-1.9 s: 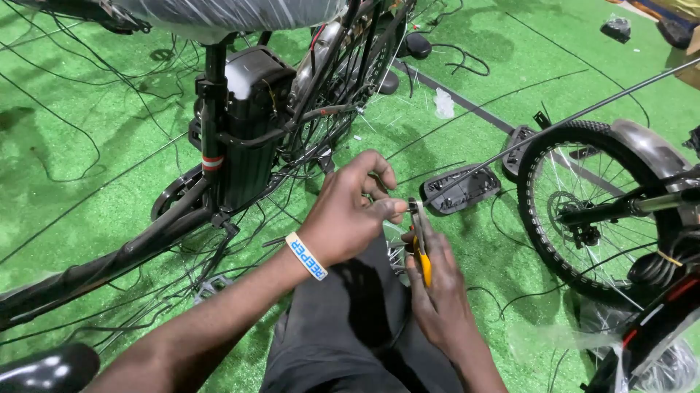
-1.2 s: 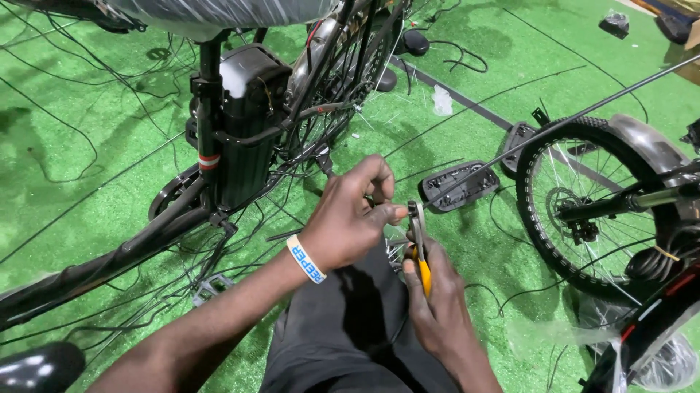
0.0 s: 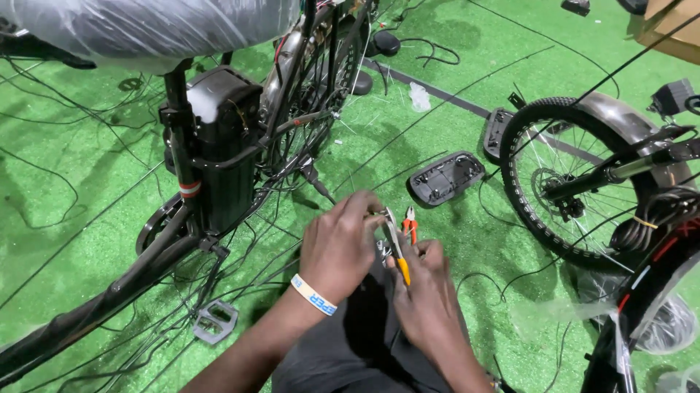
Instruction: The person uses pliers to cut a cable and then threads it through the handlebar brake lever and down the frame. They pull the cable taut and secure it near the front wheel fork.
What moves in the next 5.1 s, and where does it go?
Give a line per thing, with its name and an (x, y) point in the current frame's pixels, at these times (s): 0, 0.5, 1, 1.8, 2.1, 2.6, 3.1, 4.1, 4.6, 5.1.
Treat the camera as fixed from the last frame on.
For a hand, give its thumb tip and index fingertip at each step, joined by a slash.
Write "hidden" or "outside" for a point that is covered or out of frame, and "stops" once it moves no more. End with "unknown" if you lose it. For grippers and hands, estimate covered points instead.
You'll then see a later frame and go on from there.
yellow-handled cutting pliers: (398, 251) (420, 251) (474, 271) (448, 235) stops
black brake cable housing: (623, 63) (623, 63) (623, 63) outside (630, 134) hidden hidden hidden (654, 67) (654, 67)
left hand: (374, 220)/(373, 208) (368, 204)/(382, 193) (357, 203)/(355, 200) (564, 179)/(570, 147) (567, 185)/(572, 166) (478, 216)/(481, 201) (441, 252)/(439, 242) (404, 285)/(397, 276) (373, 273)/(365, 269) (391, 234)/(397, 220)
right hand: (400, 274)/(398, 230) (424, 259)/(420, 275) (469, 253)/(467, 254) (643, 294)/(624, 275) (629, 280)/(628, 266) (461, 305)/(463, 307) (410, 333)/(412, 321) (362, 314)/(358, 306) (398, 309)/(391, 317) outside

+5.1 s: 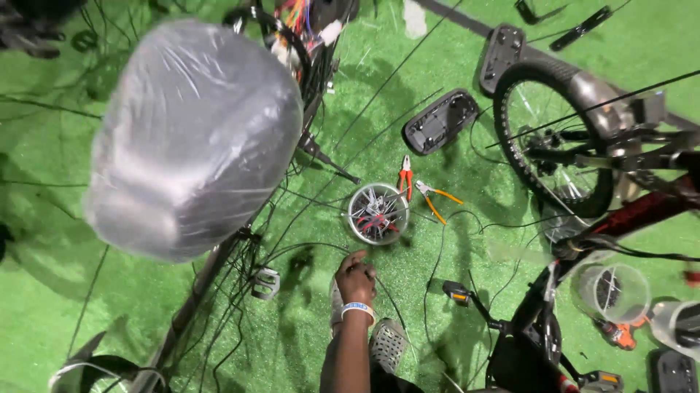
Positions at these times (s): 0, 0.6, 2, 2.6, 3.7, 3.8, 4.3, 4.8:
black brake cable housing: (591, 108) (591, 108) (591, 108) (591, 108) (626, 101) (616, 106) (614, 135) (552, 158)
left hand: (360, 262)/(365, 251) (406, 239)/(299, 212) unknown

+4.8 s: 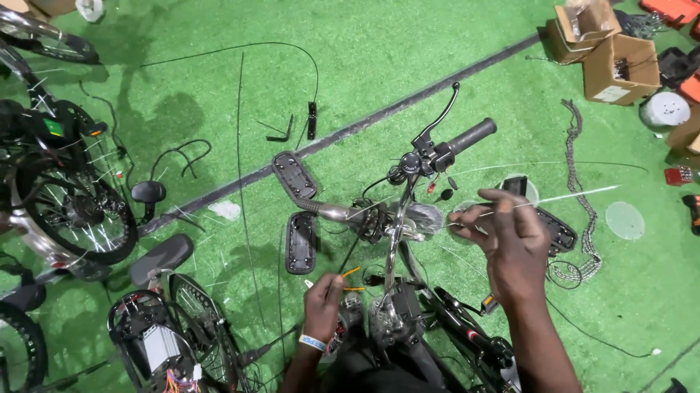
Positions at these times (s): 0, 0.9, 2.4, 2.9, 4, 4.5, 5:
black brake cable housing: (352, 249) (380, 313) (393, 332) (406, 334) (359, 344) (347, 319) (344, 300)
thin silver brake wire: (536, 202) (574, 301) (638, 359) (550, 345) (413, 315) (404, 282) (409, 263)
left hand: (341, 279)/(347, 286) (395, 385)/(380, 350) outside outside outside/(389, 365) (331, 349)/(357, 323) (326, 322)/(353, 298)
right hand: (502, 202)/(483, 194) (556, 311)/(538, 297) (625, 369)/(600, 351) (522, 384)/(498, 380) (389, 357)/(362, 343) (355, 325)/(340, 313) (360, 290)/(344, 280)

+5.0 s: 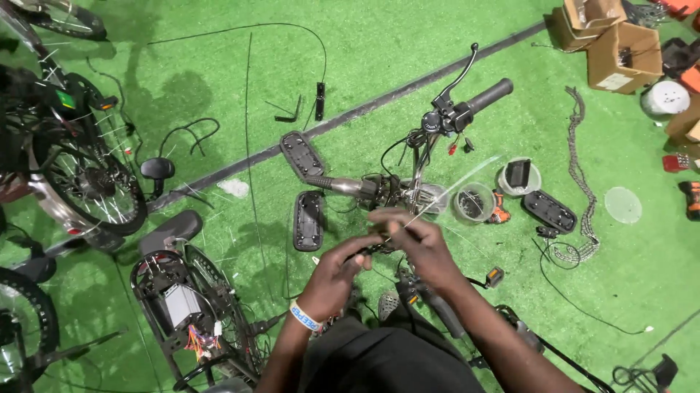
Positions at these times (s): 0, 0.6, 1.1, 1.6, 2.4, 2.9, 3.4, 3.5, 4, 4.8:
black brake cable housing: (363, 251) (337, 265) (367, 274) (378, 229) (390, 162) (378, 176) (380, 195) (388, 207) (375, 208) (390, 176)
thin silver brake wire: (437, 200) (445, 191) (422, 245) (433, 213) (425, 141) (389, 154) (392, 158) (395, 159) (404, 145) (418, 130)
left hand: (356, 257)/(382, 235) (343, 272)/(356, 247) (365, 283)/(383, 263) (373, 233)/(397, 227) (389, 143)/(415, 128) (377, 151)/(392, 137) (378, 164)/(383, 162) (375, 150)/(377, 146) (404, 138)/(409, 132) (415, 124)/(421, 130)
right hand: (391, 223)/(374, 219) (478, 181)/(459, 183) (447, 208)/(444, 205) (473, 191)/(479, 200) (377, 185)/(395, 168) (373, 178)/(376, 175) (380, 193)/(385, 183) (386, 201)/(391, 191) (392, 168)/(386, 168) (381, 166)/(379, 164)

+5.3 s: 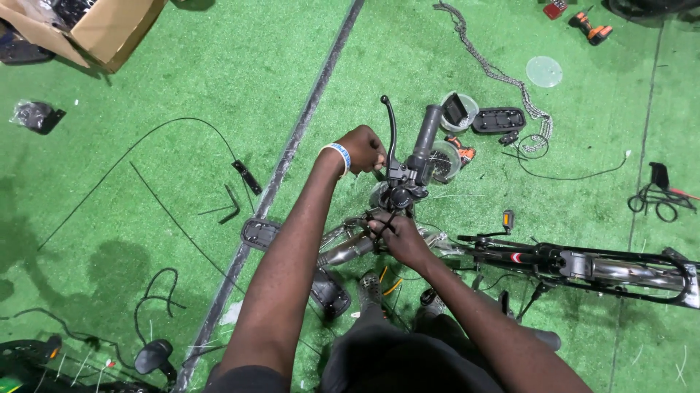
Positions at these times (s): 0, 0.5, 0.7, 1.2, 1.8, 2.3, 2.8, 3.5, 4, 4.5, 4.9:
black brake cable housing: (386, 225) (382, 230) (384, 233) (386, 233) (390, 246) (425, 262) (423, 250) (420, 256) (420, 254) (416, 256) (414, 261)
thin silver brake wire: (383, 166) (374, 162) (373, 164) (365, 160) (355, 174) (374, 163) (366, 150) (373, 154) (374, 155) (367, 153) (366, 161)
left hand: (378, 161)/(383, 164) (375, 159)/(381, 156) (374, 156)/(380, 153) (366, 163)/(371, 155) (333, 180)/(340, 168) (375, 161)/(383, 157) (345, 151)/(352, 150) (376, 154)/(380, 153) (370, 151)/(375, 147) (360, 153)/(363, 153) (361, 167)/(366, 159)
right hand: (372, 224)/(367, 223) (377, 229)/(368, 233) (376, 233)/(372, 243) (376, 233)/(373, 240) (389, 248)/(378, 237) (425, 269)/(414, 249) (418, 255)/(409, 232) (417, 258)/(406, 235) (415, 259)/(402, 238) (415, 261)/(401, 239) (409, 266)/(399, 248)

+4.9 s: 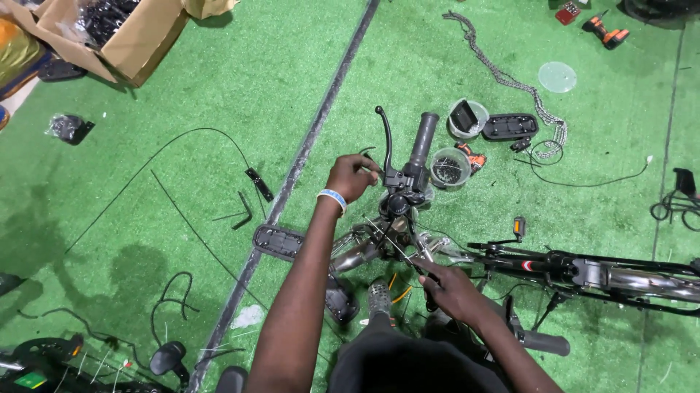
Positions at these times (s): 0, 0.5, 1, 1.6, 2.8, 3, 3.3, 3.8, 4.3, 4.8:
black brake cable housing: (427, 274) (429, 270) (429, 270) (436, 270) (432, 269) (431, 269) (429, 267) (418, 266) (401, 260) (358, 279)
thin silver brake wire: (378, 175) (298, 167) (167, 204) (375, 170) (373, 180) (376, 179) (374, 179) (348, 173) stops
left hand: (374, 180)/(378, 172) (229, 161)/(209, 147) (246, 197)/(232, 170) (368, 177)/(372, 164) (365, 181)/(373, 182) (372, 179)/(378, 181) (352, 189)/(370, 180) (342, 219)/(336, 218) (176, 290)/(173, 299) (323, 282)/(332, 261)
right hand: (421, 278)/(411, 261) (426, 276)/(414, 254) (426, 275)/(414, 254) (428, 274)/(418, 254) (427, 273)/(417, 255) (423, 272)/(414, 252) (424, 272)/(415, 253) (413, 270)/(398, 249) (407, 272)/(396, 263) (355, 288)/(333, 274)

